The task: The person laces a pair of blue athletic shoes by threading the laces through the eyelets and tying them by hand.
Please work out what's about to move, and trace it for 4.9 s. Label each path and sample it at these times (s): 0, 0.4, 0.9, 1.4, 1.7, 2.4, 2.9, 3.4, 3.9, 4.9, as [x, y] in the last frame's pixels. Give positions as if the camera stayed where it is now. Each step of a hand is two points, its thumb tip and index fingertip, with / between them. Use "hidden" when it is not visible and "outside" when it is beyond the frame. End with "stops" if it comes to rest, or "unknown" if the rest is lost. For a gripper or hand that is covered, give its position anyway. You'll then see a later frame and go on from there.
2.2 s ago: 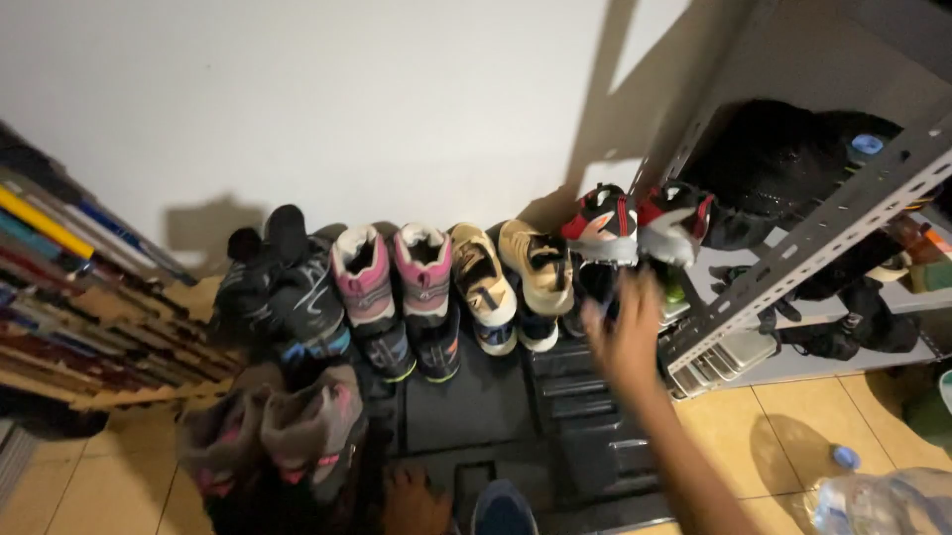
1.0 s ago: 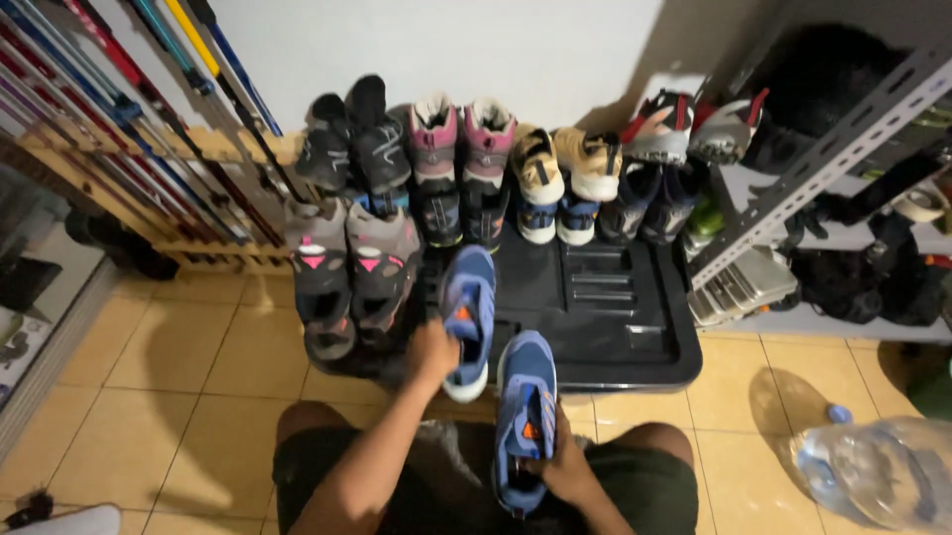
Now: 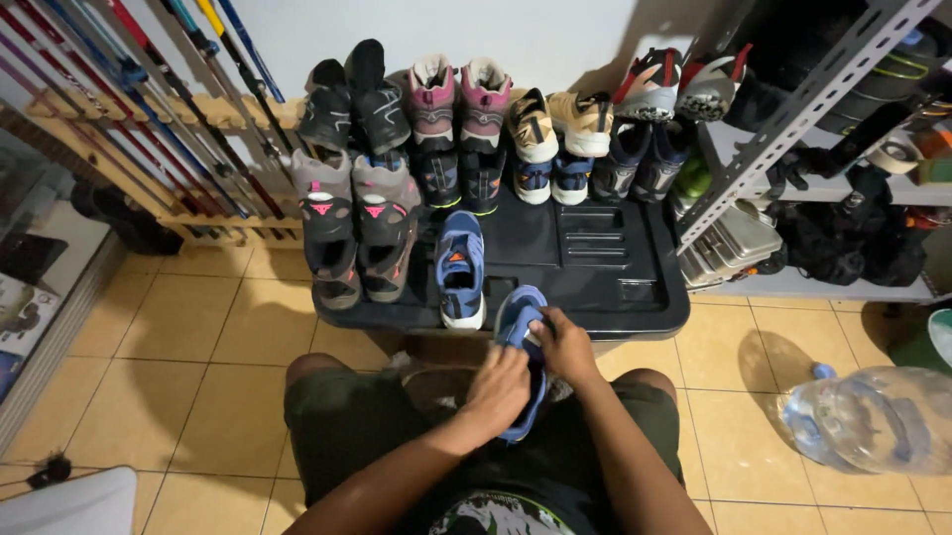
black shoelace: hidden hidden [512, 387] [514, 404] [515, 411] [518, 397] [496, 390] [508, 385] [497, 399] [497, 390]
left hand: [520, 387]/[524, 372] [521, 393]/[532, 382] [503, 394]/[509, 358] [513, 417]/[516, 389] [515, 414]/[518, 396] [495, 407]/[486, 392] [502, 400]/[495, 363] [479, 382]/[461, 350] [493, 405]/[486, 359] [500, 395]/[488, 361]
right hand: [532, 324]/[537, 311] [535, 345]/[553, 320] [537, 406]/[540, 372] [526, 423]/[528, 408] [526, 422]/[527, 419] [556, 400]/[571, 399] [499, 414]/[505, 426] [588, 383]/[579, 375] [511, 406]/[514, 425] [506, 406]/[501, 406]

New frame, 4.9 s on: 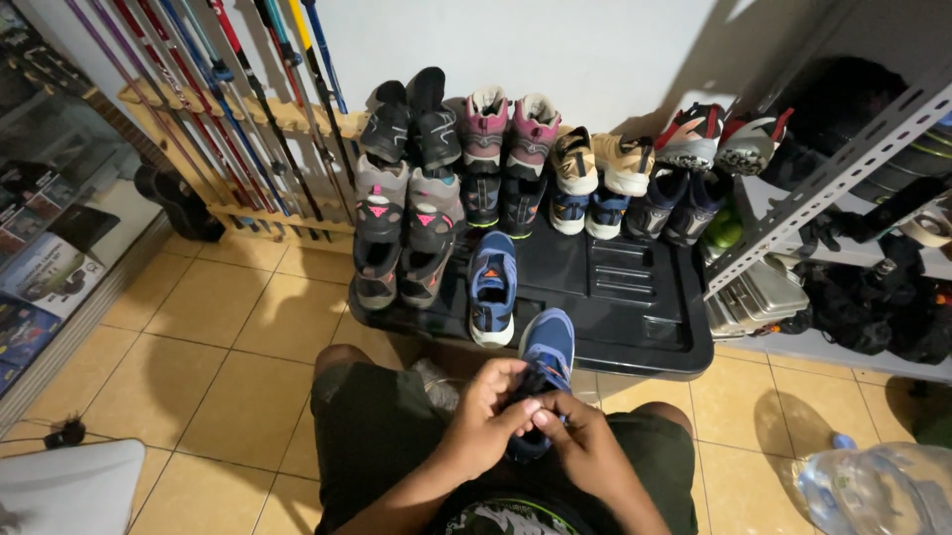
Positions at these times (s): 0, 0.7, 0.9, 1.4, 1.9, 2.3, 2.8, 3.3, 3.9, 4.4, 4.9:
black shoelace: [531, 398] [541, 403] [554, 406] [504, 400] [535, 403] [526, 406] [532, 396] [526, 403] [525, 405] [514, 393] [501, 381]
left hand: [533, 403]/[524, 370] [515, 397]/[507, 385] [520, 401]/[514, 384] [518, 413]/[513, 392] [510, 399]/[507, 390] [526, 414]/[532, 391] [514, 401]/[508, 390] [528, 405]/[525, 383] [507, 395]/[497, 352] [465, 363]/[447, 341] [462, 377]/[444, 348]
right hand: [539, 414]/[533, 415] [601, 413]/[598, 429] [613, 402]/[613, 395] [540, 416]/[537, 427] [603, 407]/[600, 403] [533, 414]/[530, 428] [576, 400]/[568, 413] [530, 416]/[532, 417] [549, 413]/[550, 426] [591, 405]/[586, 415] [564, 394]/[556, 402]

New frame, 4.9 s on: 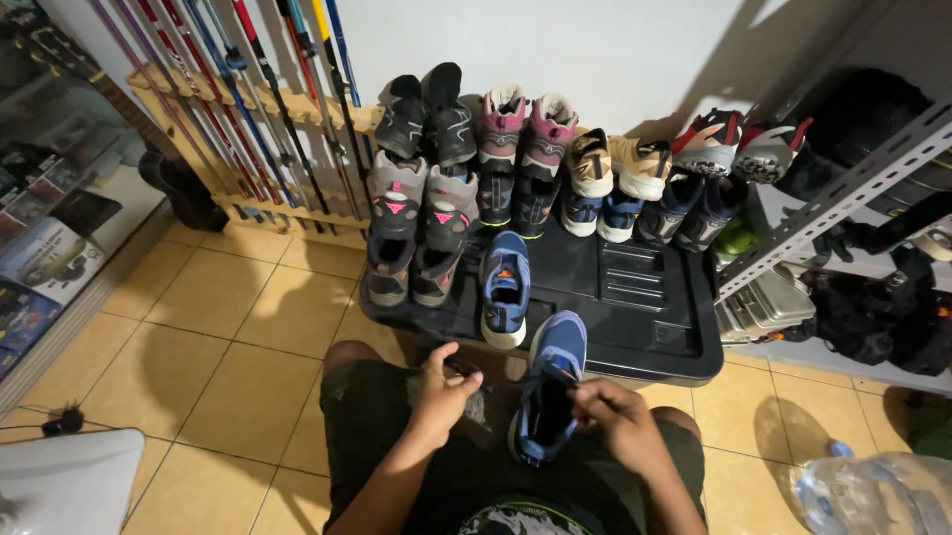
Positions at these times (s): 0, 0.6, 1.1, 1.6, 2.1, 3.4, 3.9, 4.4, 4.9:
black shoelace: [518, 382] [551, 387] [561, 373] [539, 393] [513, 403] [604, 344] [580, 346] [574, 349] [570, 352]
left hand: [478, 377]/[459, 347] [541, 388]/[539, 398] [444, 349]/[447, 356] [324, 307]/[326, 315] [343, 343]/[334, 328] [569, 413]/[560, 413] [566, 361]/[565, 347] [566, 357]/[567, 356] [559, 362]/[560, 361]
right hand: [583, 396]/[575, 404] [571, 388]/[567, 402] [708, 381]/[707, 393] [834, 394]/[825, 397] [643, 379]/[637, 372] [598, 347]/[603, 349] [576, 351]/[586, 342] [573, 356]/[576, 342] [570, 356]/[572, 345]

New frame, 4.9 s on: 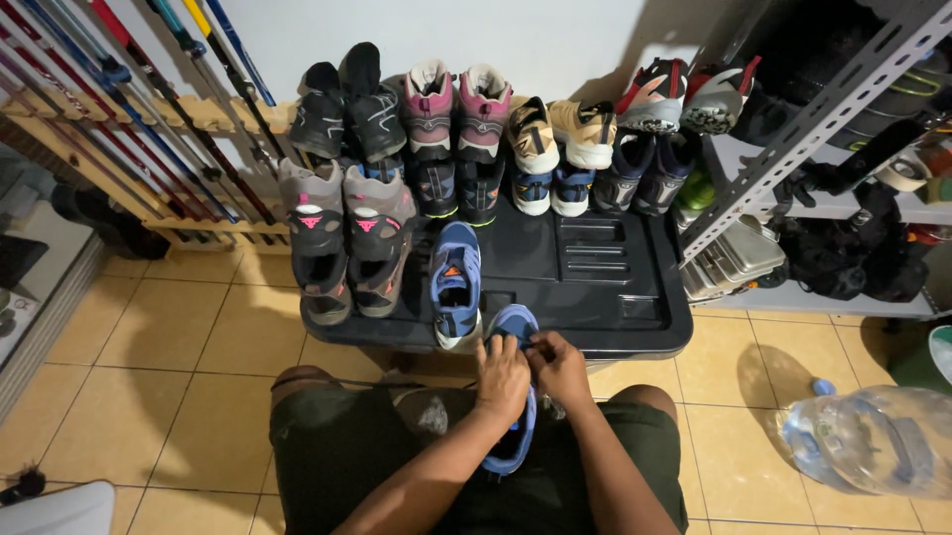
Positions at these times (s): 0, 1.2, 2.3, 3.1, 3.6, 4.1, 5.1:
black shoelace: [528, 349] [523, 370] [515, 367] [568, 404] [545, 399] [493, 379] [574, 355]
left hand: [517, 362]/[517, 361] [519, 369]/[515, 369] [506, 382]/[502, 365] [496, 381]/[483, 355] [517, 355]/[515, 343] [501, 361]/[506, 354] [531, 333]/[527, 305]
right hand: [527, 354]/[530, 341] [514, 386]/[510, 368] [523, 371]/[523, 373] [754, 525]/[780, 525] [571, 430]/[572, 424] [476, 399]/[473, 377] [643, 402]/[635, 406]

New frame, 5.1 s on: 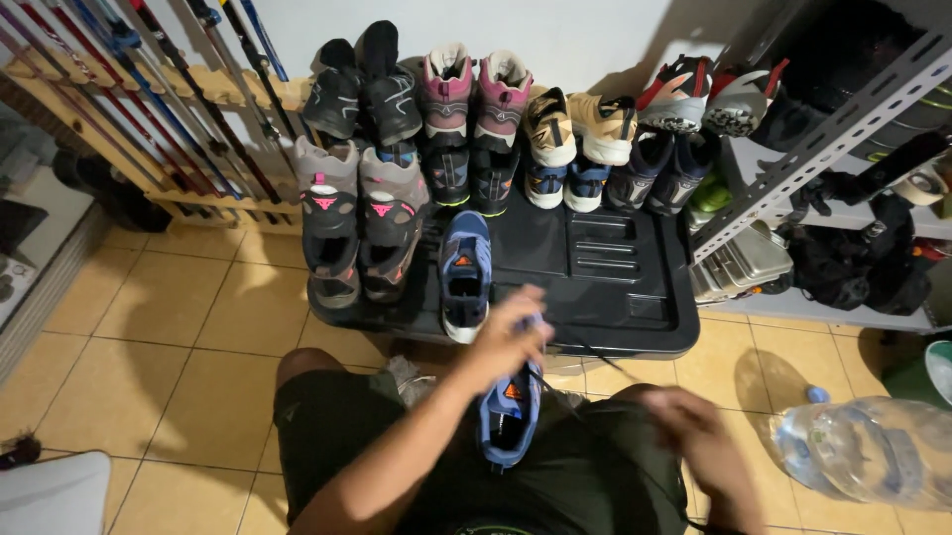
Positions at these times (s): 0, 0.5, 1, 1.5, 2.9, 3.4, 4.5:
black shoelace: [588, 354] [555, 349] [549, 342] [519, 320] [512, 310] [518, 310] [525, 347]
left hand: [548, 329]/[544, 300] [498, 289]/[501, 295] [507, 338]/[499, 317] [506, 362]/[494, 348] [492, 355]/[495, 344] [494, 353]/[497, 351] [497, 346]/[488, 353]
right hand: [653, 403]/[645, 407] [616, 404]/[631, 432] [566, 368]/[565, 360] [507, 338]/[510, 327] [496, 353]/[501, 354] [501, 356]/[508, 349] [528, 428]/[533, 439]

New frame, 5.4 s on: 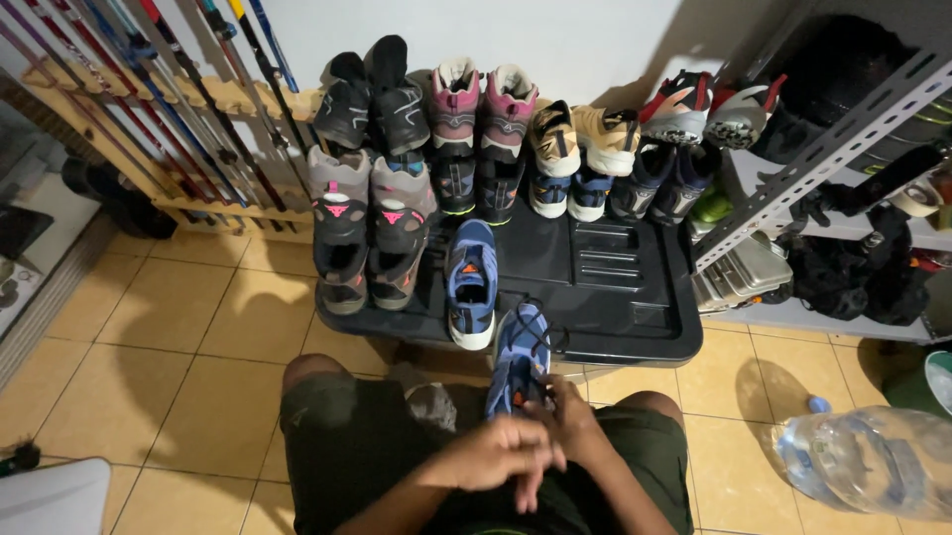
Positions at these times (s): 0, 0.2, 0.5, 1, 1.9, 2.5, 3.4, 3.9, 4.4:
black shoelace: [535, 364] [544, 381] [551, 416] [561, 387] [563, 394] [594, 402] [511, 374] [561, 392] [528, 379]
left hand: [551, 452]/[556, 467] [544, 399]/[552, 407] [532, 409]/[534, 422] [546, 386]/[557, 390] [551, 408]/[557, 426] [560, 458]/[555, 477] [517, 381]/[509, 374] [541, 443]/[537, 442] [536, 389]/[545, 410]
right hand: [532, 400]/[541, 379] [544, 431]/[550, 440] [616, 445]/[617, 456] [581, 414]/[579, 389] [578, 390]/[576, 362] [621, 385]/[609, 402] [501, 436]/[502, 458] [582, 405]/[565, 419] [528, 407]/[524, 415]

